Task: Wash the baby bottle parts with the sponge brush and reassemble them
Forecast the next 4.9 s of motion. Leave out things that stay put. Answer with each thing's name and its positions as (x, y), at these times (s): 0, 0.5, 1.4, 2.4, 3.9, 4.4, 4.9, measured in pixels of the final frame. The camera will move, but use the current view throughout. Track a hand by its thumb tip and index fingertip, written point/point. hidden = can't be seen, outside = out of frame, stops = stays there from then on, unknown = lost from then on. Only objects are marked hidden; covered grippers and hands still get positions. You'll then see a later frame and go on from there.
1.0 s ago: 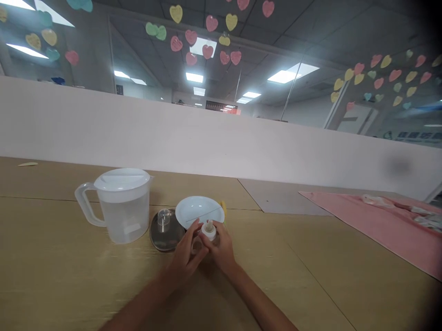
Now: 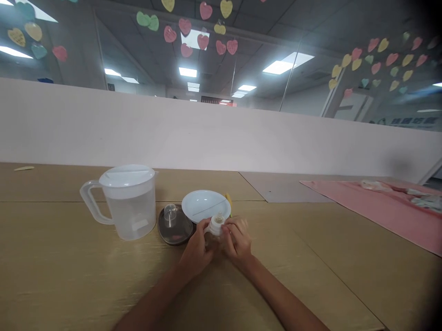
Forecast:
baby bottle with white handles: (214, 234) (216, 235) (216, 238) (215, 237) (213, 234) (216, 245) (215, 236)
clear bottle cap: (171, 215) (171, 215) (171, 215) (171, 215) (173, 210) (219, 234) (223, 220)
left hand: (216, 241)/(213, 219) (218, 240)/(218, 218) (219, 245)/(216, 223) (219, 240)/(214, 221) (181, 211)/(172, 201) (224, 252)/(214, 221) (218, 236)/(212, 215)
right hand: (226, 230)/(221, 231) (226, 230)/(223, 217) (221, 226)/(216, 218) (218, 228)/(217, 217) (216, 226)/(224, 209) (218, 243)/(218, 234) (221, 221)/(225, 210)

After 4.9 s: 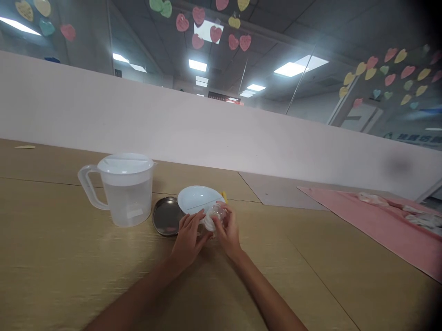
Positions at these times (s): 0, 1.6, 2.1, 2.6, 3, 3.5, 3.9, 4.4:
clear bottle cap: (217, 215) (217, 216) (217, 217) (242, 211) (216, 207) (195, 201) stops
silicone nipple with straw: hidden hidden hidden (218, 223) (213, 216) stops
right hand: (215, 217)/(220, 207) (214, 217)/(217, 209) (214, 219)/(218, 209) (234, 214)/(248, 201) (223, 212)/(227, 201) (224, 209)/(218, 207) (212, 219)/(213, 213) (220, 214)/(217, 209)

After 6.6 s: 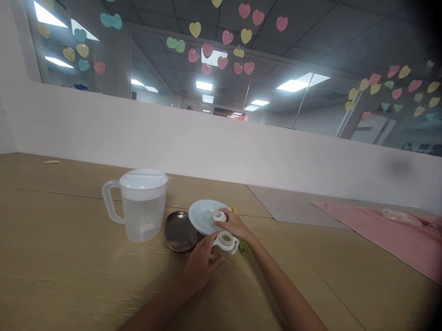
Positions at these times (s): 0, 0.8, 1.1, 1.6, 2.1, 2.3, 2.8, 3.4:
white bottle screw ring: (220, 217) (222, 205) (223, 209) (222, 213) (223, 215) (222, 219) (214, 226) (214, 226)
silicone nipple with straw: (218, 213) (224, 205) (220, 212) (215, 220) stops
left hand: (223, 257)/(220, 232) (211, 240)/(206, 222) (215, 245)/(211, 225) (215, 246)/(213, 227) (214, 246)/(213, 227) (214, 244)/(212, 226) (135, 212)/(118, 205) unknown
right hand: (217, 221)/(217, 212) (217, 210)/(220, 205) (221, 213)/(223, 207) (232, 215)/(222, 214) (228, 218)/(219, 203) (223, 223)/(220, 209) (223, 215)/(222, 208) (252, 227)/(249, 225)

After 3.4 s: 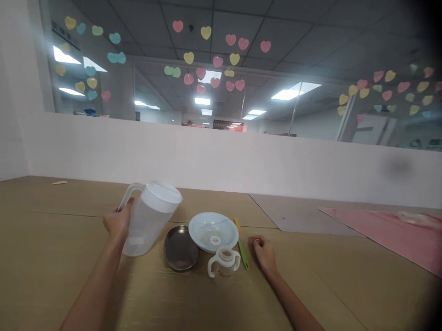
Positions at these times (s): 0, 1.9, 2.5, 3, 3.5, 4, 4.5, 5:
clear plastic pitcher with lid: hidden (167, 219) (154, 222) (143, 224) stops
yellow sponge brush with green handle: (240, 242) (240, 242) (240, 242) (238, 237) (236, 237) (236, 239) (239, 233) (241, 232)
right hand: (254, 239)/(251, 237) (250, 245)/(245, 243) (249, 243)/(245, 246) (237, 248)/(242, 257) (239, 249)/(243, 255) (239, 249)/(242, 255) (243, 247)/(245, 251) (245, 245)/(245, 248)

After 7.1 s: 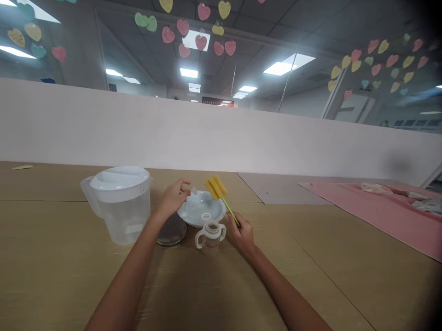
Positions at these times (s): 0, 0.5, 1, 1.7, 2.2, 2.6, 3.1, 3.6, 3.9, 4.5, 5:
silicone nipple with straw: (191, 190) (170, 217) hidden hidden (173, 214) stops
left hand: (189, 191)/(191, 184) (169, 210)/(170, 208) (197, 210)/(197, 206) (200, 215)/(196, 210) (199, 212)/(206, 209) (201, 212)/(206, 207) (198, 212)/(201, 213) (198, 212)/(201, 213) (199, 211)/(202, 213) (200, 209)/(199, 208) (197, 207)/(199, 206)

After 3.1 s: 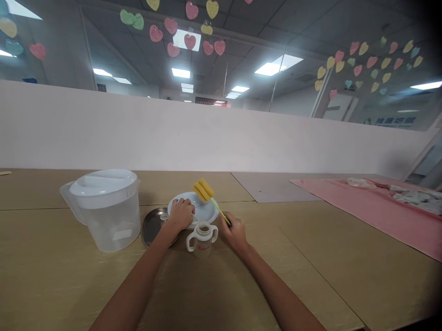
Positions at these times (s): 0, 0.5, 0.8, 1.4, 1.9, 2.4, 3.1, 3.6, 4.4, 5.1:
clear bottle cap: hidden hidden hidden hidden hidden hidden (182, 200) (190, 190) (181, 193) (161, 212)
yellow sponge brush with green handle: (212, 200) (211, 201) (211, 200) (212, 201) (211, 201) (213, 201) (212, 200) (211, 202) (205, 208) (213, 202)
left hand: (190, 213)/(193, 214) (190, 213)/(193, 215) (191, 212)/(194, 214) (191, 210)/(191, 209) (188, 208)/(190, 207) (185, 211)/(193, 204) (185, 209)/(185, 200) (197, 195)/(194, 175) (183, 197)/(182, 181) (157, 215)/(164, 206)

